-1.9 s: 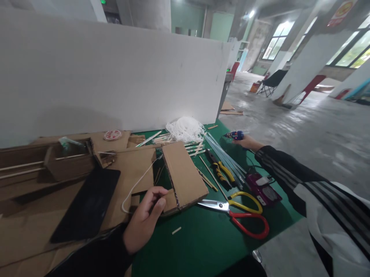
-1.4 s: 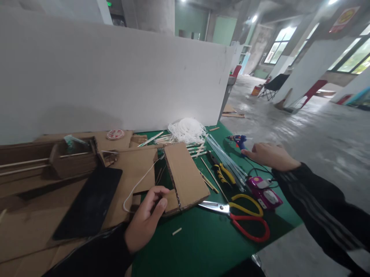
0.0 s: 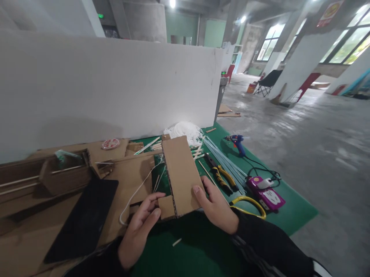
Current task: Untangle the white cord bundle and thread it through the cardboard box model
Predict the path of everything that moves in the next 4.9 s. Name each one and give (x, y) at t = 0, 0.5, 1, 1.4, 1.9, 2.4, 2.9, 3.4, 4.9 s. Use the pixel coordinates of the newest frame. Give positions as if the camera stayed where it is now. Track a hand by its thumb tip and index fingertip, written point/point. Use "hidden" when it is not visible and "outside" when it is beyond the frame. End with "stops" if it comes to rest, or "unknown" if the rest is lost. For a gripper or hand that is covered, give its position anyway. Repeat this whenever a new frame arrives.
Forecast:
cardboard box model: (181, 176) (180, 174) (179, 171) (178, 168) (183, 167) (188, 169) stops
left hand: (161, 207)/(163, 196) (163, 206)/(163, 196) (164, 208)/(166, 199) (168, 209)/(168, 201) (173, 214)/(176, 208) (174, 214)/(174, 211) (175, 215)/(176, 211) (175, 214)/(176, 210) (174, 214)/(178, 209)
right hand: (195, 186)/(192, 186) (195, 188)/(190, 182) (196, 187)/(192, 184) (196, 185)/(196, 188) (199, 189)/(199, 191) (200, 192)/(196, 190) stops

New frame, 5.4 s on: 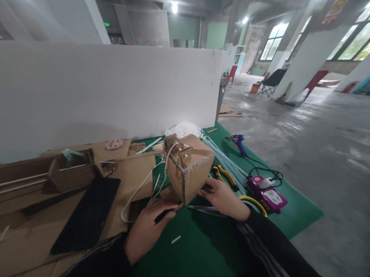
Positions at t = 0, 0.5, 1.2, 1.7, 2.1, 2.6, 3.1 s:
left hand: (173, 212)/(179, 207) (173, 213)/(179, 208) (174, 212)/(179, 206) (174, 212)/(178, 206) (173, 212)/(176, 206) (166, 211)/(170, 205) (139, 191)/(135, 192)
right hand: (199, 192)/(197, 192) (199, 193)/(197, 192) (200, 192)/(198, 193) (200, 193)/(198, 193) (198, 193)/(196, 187) (199, 193)/(197, 185) (214, 171)/(209, 166)

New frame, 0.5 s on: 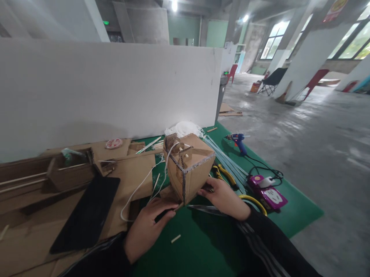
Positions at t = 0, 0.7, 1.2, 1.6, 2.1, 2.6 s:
left hand: (173, 212)/(179, 207) (174, 212)/(179, 206) (174, 211)/(178, 205) (173, 211)/(176, 205) (166, 211)/(170, 205) (139, 190)/(135, 191)
right hand: (199, 192)/(197, 192) (200, 192)/(198, 192) (200, 192)/(198, 192) (198, 193)/(196, 186) (199, 192)/(197, 185) (214, 170)/(209, 165)

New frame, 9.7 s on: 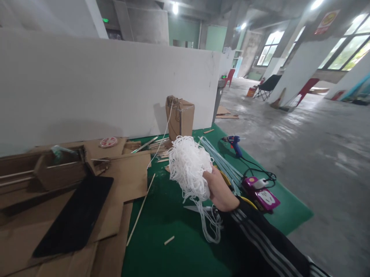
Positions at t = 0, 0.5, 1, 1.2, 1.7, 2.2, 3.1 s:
white cord bundle: (190, 167) (190, 167) (190, 161) (185, 144) (194, 118) (234, 85) (194, 156)
right hand: (197, 173)/(194, 157) (196, 173)/(193, 157) (197, 166)/(194, 151) (194, 151)/(189, 137) (202, 128)/(204, 112) (235, 101)/(244, 86) (204, 158)/(206, 150)

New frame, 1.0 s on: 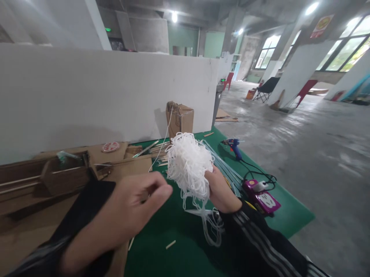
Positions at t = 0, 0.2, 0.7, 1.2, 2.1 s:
white cord bundle: (190, 165) (185, 149) (193, 123) (229, 93) (194, 160)
left hand: (165, 198)/(160, 205) (193, 203)/(191, 202) (175, 202)/(167, 227) (96, 186)/(88, 210) unknown
right hand: (197, 170)/(194, 154) (194, 155)/(189, 141) (200, 133)/(202, 118) (231, 107)/(239, 93) (204, 162)/(206, 154)

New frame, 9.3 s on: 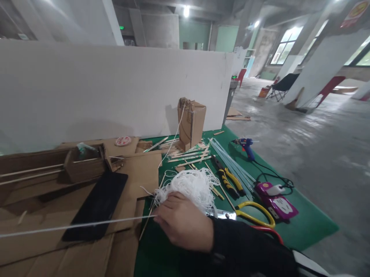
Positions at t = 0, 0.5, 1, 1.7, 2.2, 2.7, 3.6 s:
right hand: (155, 220)/(150, 215) (171, 207)/(166, 197) (174, 219)/(173, 194) (182, 216)/(175, 202) (182, 217)/(177, 208) (188, 215)/(179, 217) (180, 214)/(179, 215)

